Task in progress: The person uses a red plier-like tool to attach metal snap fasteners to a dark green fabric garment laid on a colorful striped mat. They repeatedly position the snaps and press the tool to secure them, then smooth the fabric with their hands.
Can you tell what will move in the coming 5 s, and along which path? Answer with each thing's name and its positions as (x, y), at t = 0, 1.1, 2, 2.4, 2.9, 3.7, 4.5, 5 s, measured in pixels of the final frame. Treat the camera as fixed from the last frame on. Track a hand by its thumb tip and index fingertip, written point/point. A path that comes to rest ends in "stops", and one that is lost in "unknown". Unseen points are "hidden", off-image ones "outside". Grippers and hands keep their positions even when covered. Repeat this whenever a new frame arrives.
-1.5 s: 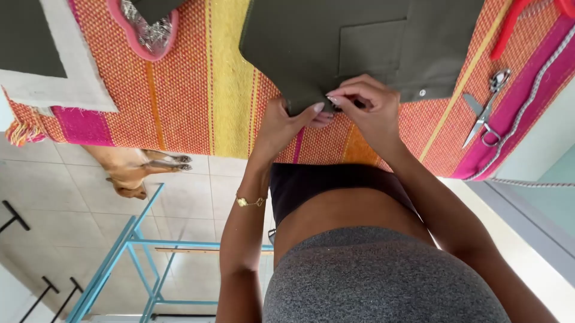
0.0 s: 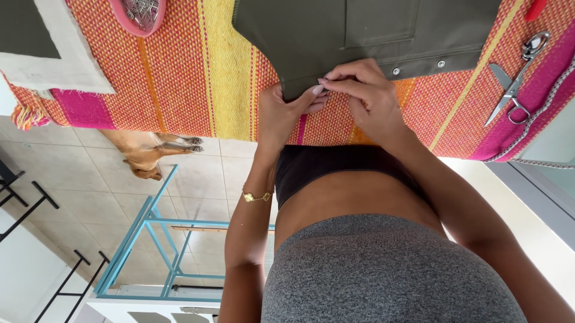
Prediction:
red snap pliers: (536, 9) (536, 9) (425, 106) (387, 139) (417, 120) stops
left hand: (317, 88)/(319, 85) (319, 88)/(320, 86) (304, 83)/(272, 102) (309, 80)/(309, 84) (308, 79)/(309, 79) (309, 79)/(310, 74) (313, 84)/(312, 82) (314, 84)/(313, 85)

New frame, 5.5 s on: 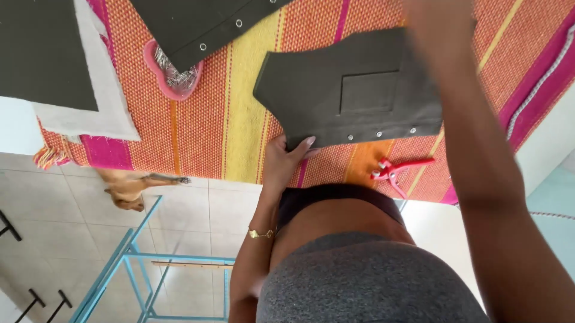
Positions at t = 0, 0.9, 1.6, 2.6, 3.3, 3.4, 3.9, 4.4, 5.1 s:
red snap pliers: (395, 170) (395, 170) (395, 170) (395, 170) (350, 178) (340, 172) (337, 162) (337, 168) (352, 202)
metal snap fastener piece: outside (322, 143) (318, 146) (322, 142) stops

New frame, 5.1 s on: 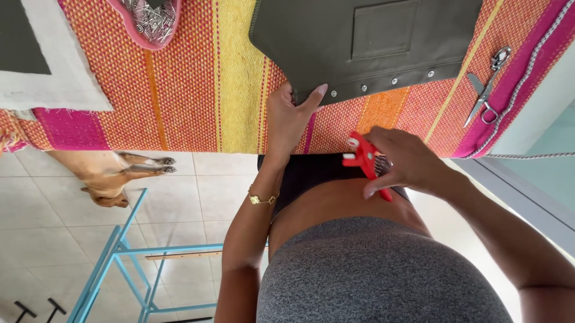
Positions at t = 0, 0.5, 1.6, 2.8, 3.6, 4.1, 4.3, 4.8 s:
dark green fabric panel with pocket: (367, 38) (368, 37) (372, 36) (377, 33) (367, 37) stops
red snap pliers: (367, 161) (373, 136) (349, 114) (347, 111) stops
left hand: (321, 90)/(317, 87) (325, 88)/(313, 92) (328, 91)/(323, 85) (337, 91)/(327, 97) (318, 86)/(309, 116) (318, 85)/(306, 116) (325, 90)/(311, 113) (319, 89)/(314, 103)
right hand: (364, 202)/(361, 149) (369, 144)/(357, 154) (333, 124)/(340, 145) (328, 118)/(344, 138) (327, 117)/(345, 135) (327, 118)/(346, 138) (327, 119)/(346, 138) (330, 118)/(338, 133)

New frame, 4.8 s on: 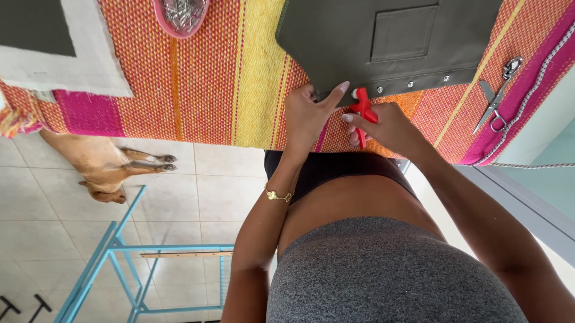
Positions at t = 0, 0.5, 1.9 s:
dark green fabric panel with pocket: (388, 38) (379, 36) (352, 27)
red snap pliers: (364, 109) (370, 109) (422, 109)
left hand: (336, 89)/(329, 103) (341, 79)/(337, 99) (340, 88)/(332, 106)
right hand: (344, 119)/(350, 134) (355, 123)/(353, 123) (408, 128)/(409, 128)

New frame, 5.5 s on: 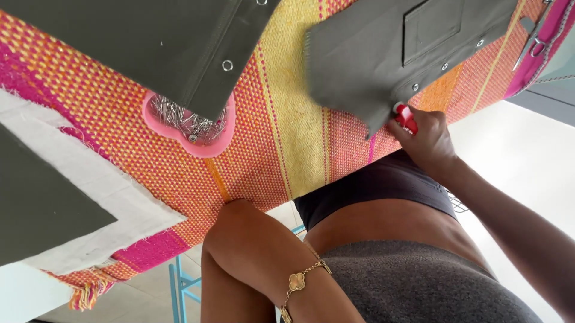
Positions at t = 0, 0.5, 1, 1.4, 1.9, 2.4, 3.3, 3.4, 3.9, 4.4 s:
dark green fabric panel with pocket: (404, 45) (404, 43) (410, 40) (427, 27) (451, 21) (470, 20) (407, 74) (407, 70) (465, 49) (458, 48)
red snap pliers: (406, 118) (404, 110) (431, 121) (487, 84) (516, 59) (512, 64) stops
metal snap fastener piece: hidden hidden (393, 106) (393, 106) (393, 106) (401, 98) (470, 21) (479, 11) outside hidden
right hand: (385, 121)/(403, 129) (385, 120)/(397, 135) (435, 137)/(417, 136) (485, 98)/(496, 88) (509, 64)/(546, 45) outside outside outside (464, 33)/outside (474, 23)/outside

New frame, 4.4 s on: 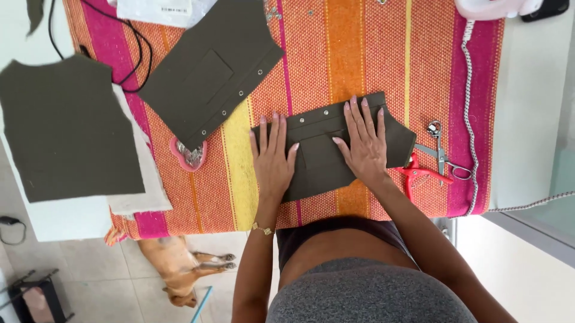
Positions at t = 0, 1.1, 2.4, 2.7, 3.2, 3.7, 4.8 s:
dark green fabric panel with pocket: (331, 148) (351, 152) (358, 144) (355, 143) (353, 146) (351, 145) (344, 150)
red snap pliers: (416, 173) (409, 220) (354, 236) (329, 242) (303, 260) (310, 252) (327, 198)
left hand: (298, 143)/(281, 117) (385, 121)/(372, 107) (307, 168)/(303, 161) (314, 173)/(307, 166) (312, 174)/(309, 168) (309, 170)/(308, 167) (313, 174)/(296, 189)
right hand: (333, 135)/(346, 103) (421, 224)/(397, 201) (347, 247)/(354, 238) (334, 249)/(305, 245) (288, 268)/(274, 251) (299, 277)/(302, 256) (307, 198)/(309, 210)

